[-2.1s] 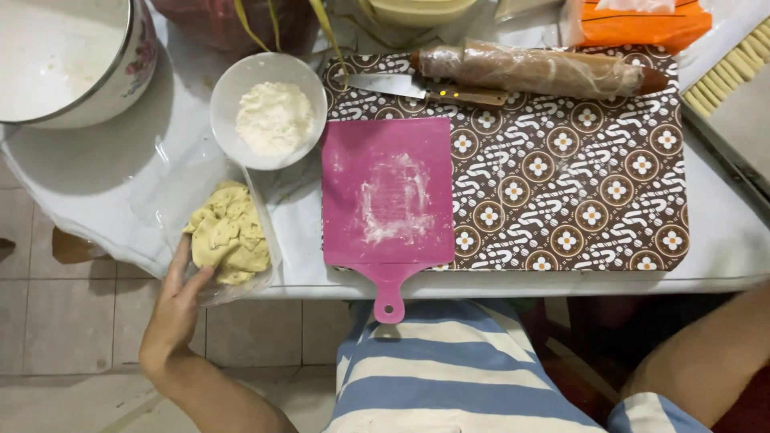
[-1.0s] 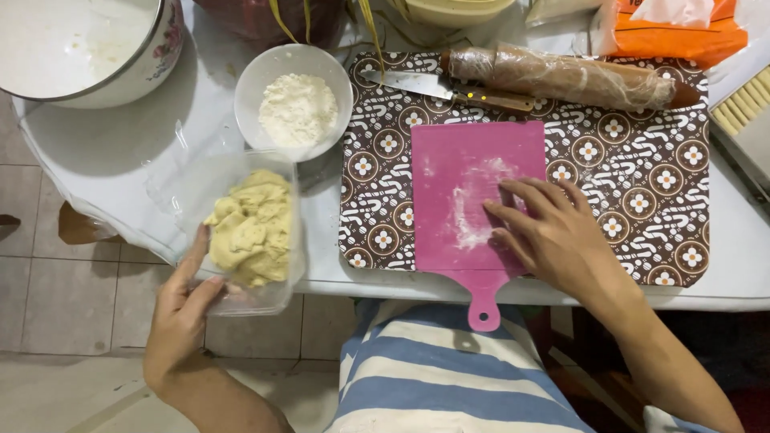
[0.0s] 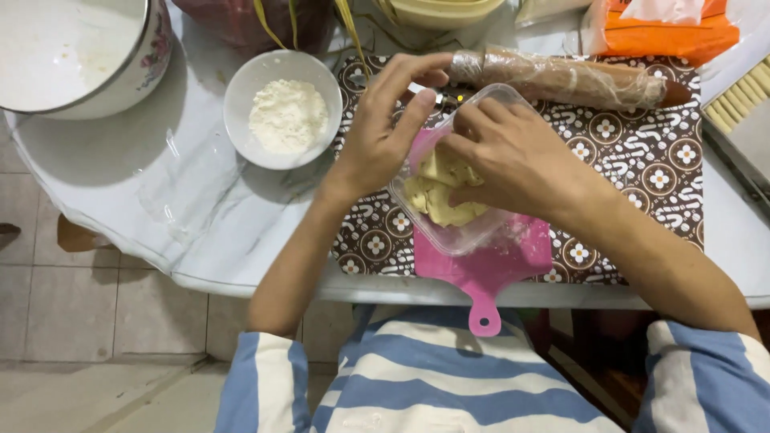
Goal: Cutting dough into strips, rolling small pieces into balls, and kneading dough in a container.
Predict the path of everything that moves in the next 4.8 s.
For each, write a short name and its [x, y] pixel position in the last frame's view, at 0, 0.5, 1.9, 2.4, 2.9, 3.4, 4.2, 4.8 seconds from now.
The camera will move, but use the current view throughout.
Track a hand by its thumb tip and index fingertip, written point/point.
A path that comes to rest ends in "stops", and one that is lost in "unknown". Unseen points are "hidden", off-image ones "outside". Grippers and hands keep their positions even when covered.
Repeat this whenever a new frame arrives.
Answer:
small ball of dough: hidden hidden [407, 139] [379, 146] [404, 155] [418, 129] [386, 157] [433, 144]
left hand: [433, 95]/[452, 64] [450, 125]/[462, 88] [432, 140]/[419, 95] [360, 99]/[388, 160] [436, 142]/[439, 154] [397, 114]/[434, 85] [426, 136]/[409, 185] [445, 156]/[461, 107]
right hand: [455, 198]/[447, 143] [469, 180]/[472, 167] [443, 132]/[427, 122] [476, 151]/[487, 137] [480, 144]/[487, 141] [431, 131]/[429, 106] [499, 177]/[509, 153] [491, 162]/[503, 149]

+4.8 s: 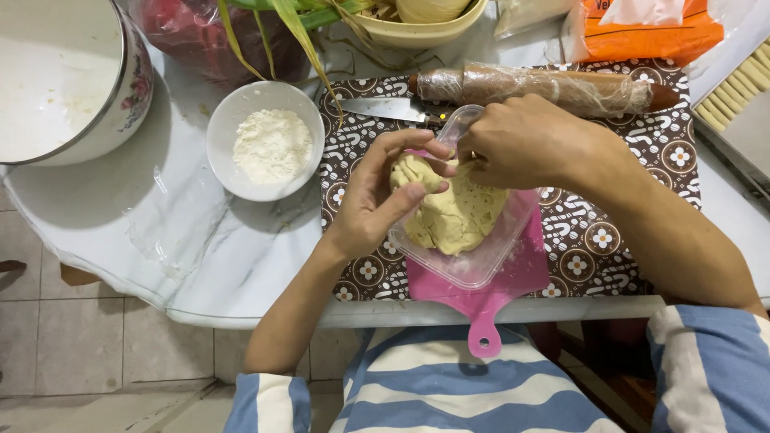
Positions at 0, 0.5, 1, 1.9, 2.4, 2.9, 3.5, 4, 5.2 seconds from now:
small ball of dough: [411, 176] [403, 172] [402, 182] [386, 168] [365, 192] [410, 167] [404, 152] [454, 162] [403, 159]
left hand: [425, 187]/[436, 137] [409, 169]/[427, 155] [404, 161]/[420, 162] [405, 165]/[413, 128] [375, 157]/[377, 192] [405, 180]/[423, 129] [426, 165]/[424, 115] [447, 122]/[479, 109] [419, 143]/[430, 120]
right hand: [477, 181]/[489, 166] [472, 172]/[477, 164] [484, 168]/[482, 168] [415, 171]/[397, 138] [475, 191]/[466, 168] [473, 173]/[466, 164] [477, 168]/[473, 163] [456, 148]/[457, 125] [478, 174]/[473, 169]

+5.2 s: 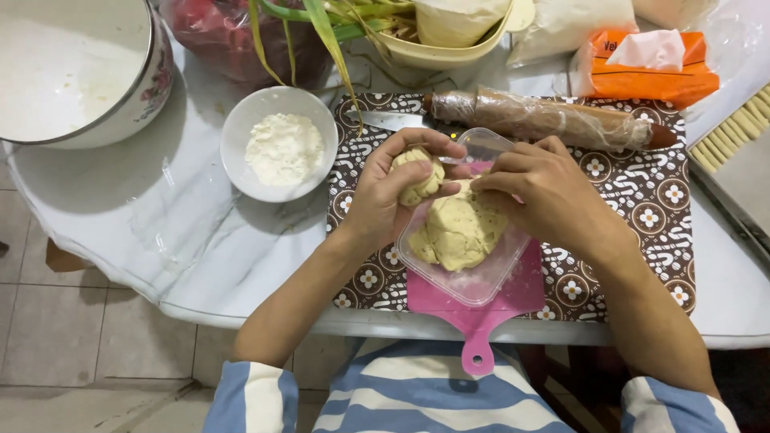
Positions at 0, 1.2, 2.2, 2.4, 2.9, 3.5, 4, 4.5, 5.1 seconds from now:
clear plastic container of dough: [472, 220] [472, 220] [451, 231] [388, 247] [247, 283] [233, 278] stops
small ball of dough: [416, 176] [454, 187] [270, 355] [268, 406] [263, 373] [425, 236] [515, 180] [472, 190] [428, 214]
left hand: [433, 162]/[444, 142] [459, 195]/[477, 147] [278, 363]/[287, 359] outside/[262, 393] [270, 396]/[256, 378] [394, 185]/[435, 228] [408, 153]/[458, 120] [434, 154]/[482, 149] [412, 160]/[433, 211]
right hand: [484, 197]/[479, 192] [479, 193]/[492, 190] [500, 182]/[478, 174] [440, 211]/[421, 212] [291, 241]/[268, 217] [510, 193]/[463, 143] [477, 165]/[478, 160] [498, 234]/[454, 170] [506, 165]/[462, 155]

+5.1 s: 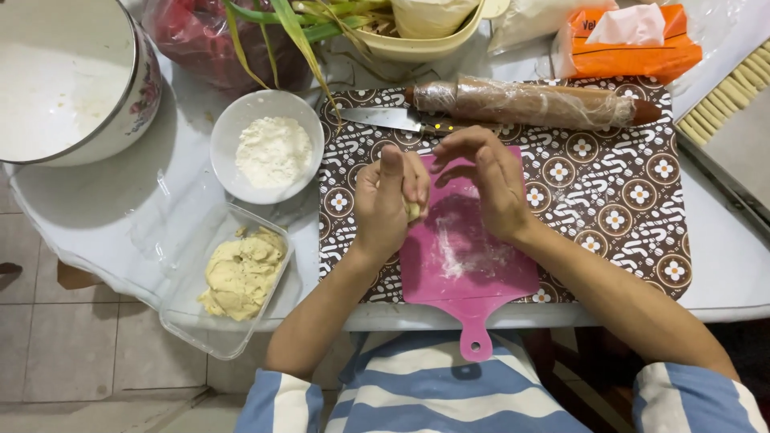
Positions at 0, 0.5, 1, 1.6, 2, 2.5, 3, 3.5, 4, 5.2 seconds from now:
small ball of dough: [410, 204] [497, 159] [421, 179] [478, 178] [493, 168] [403, 200] [480, 167] [449, 185] [394, 203] [412, 194]
left hand: [389, 152]/[416, 201] [423, 199]/[453, 116] [414, 146]/[435, 154] [441, 232]/[469, 132] [430, 161]/[455, 132] [380, 146]/[415, 192] [434, 221]/[467, 128] [416, 152]/[456, 135] [359, 160]/[408, 188] [392, 146]/[437, 155]
right hand: [484, 151]/[442, 144] [518, 104]/[481, 148] [504, 206]/[467, 143] [483, 118]/[448, 152] [528, 157]/[478, 162] [491, 150]/[450, 141] [494, 120]/[461, 147] [476, 238]/[436, 172] [471, 157]/[431, 154] [506, 174]/[470, 151]

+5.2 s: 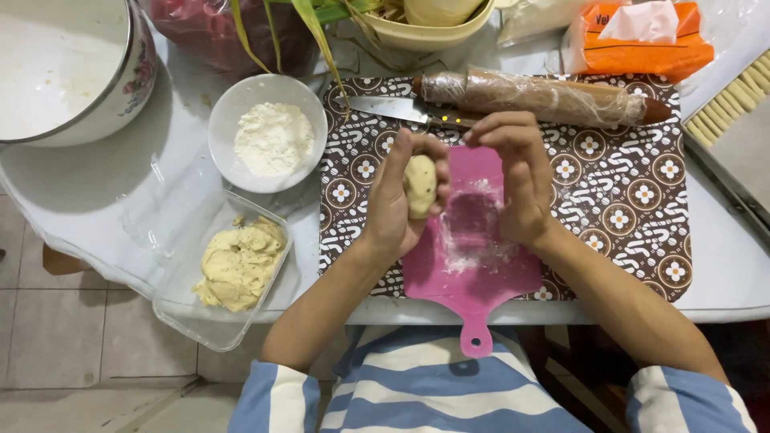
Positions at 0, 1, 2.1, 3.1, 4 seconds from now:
small ball of dough: [420, 185] [509, 168] [514, 156] [479, 160] [415, 188]
left hand: [402, 135]/[447, 146] [440, 153]/[468, 124] [453, 183]/[448, 107] [453, 221]/[480, 127] [429, 160]/[436, 174]
right hand: [520, 167]/[482, 143] [540, 120]/[501, 159] [521, 103]/[497, 145] [496, 118]/[452, 145] [485, 147]/[439, 139]

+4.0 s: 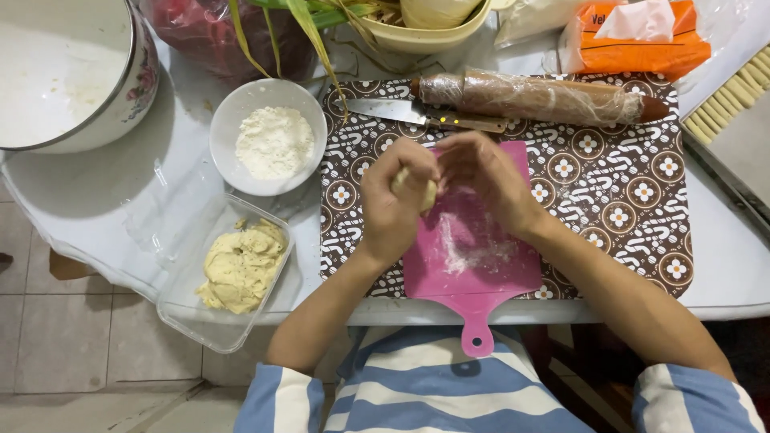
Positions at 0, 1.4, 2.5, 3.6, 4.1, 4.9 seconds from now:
small ball of dough: [414, 189] [476, 209] [446, 264] [428, 238] [454, 202] [447, 197]
left hand: [428, 161]/[436, 175] [476, 232]/[496, 187] [436, 225]/[463, 183] [409, 179]/[430, 229] [442, 202]/[457, 154] [376, 177]/[451, 151]
right hand: [484, 148]/[438, 140] [489, 143]/[429, 130] [471, 285]/[448, 211] [547, 227]/[487, 161] [566, 204]/[511, 153] [533, 211]/[479, 165]

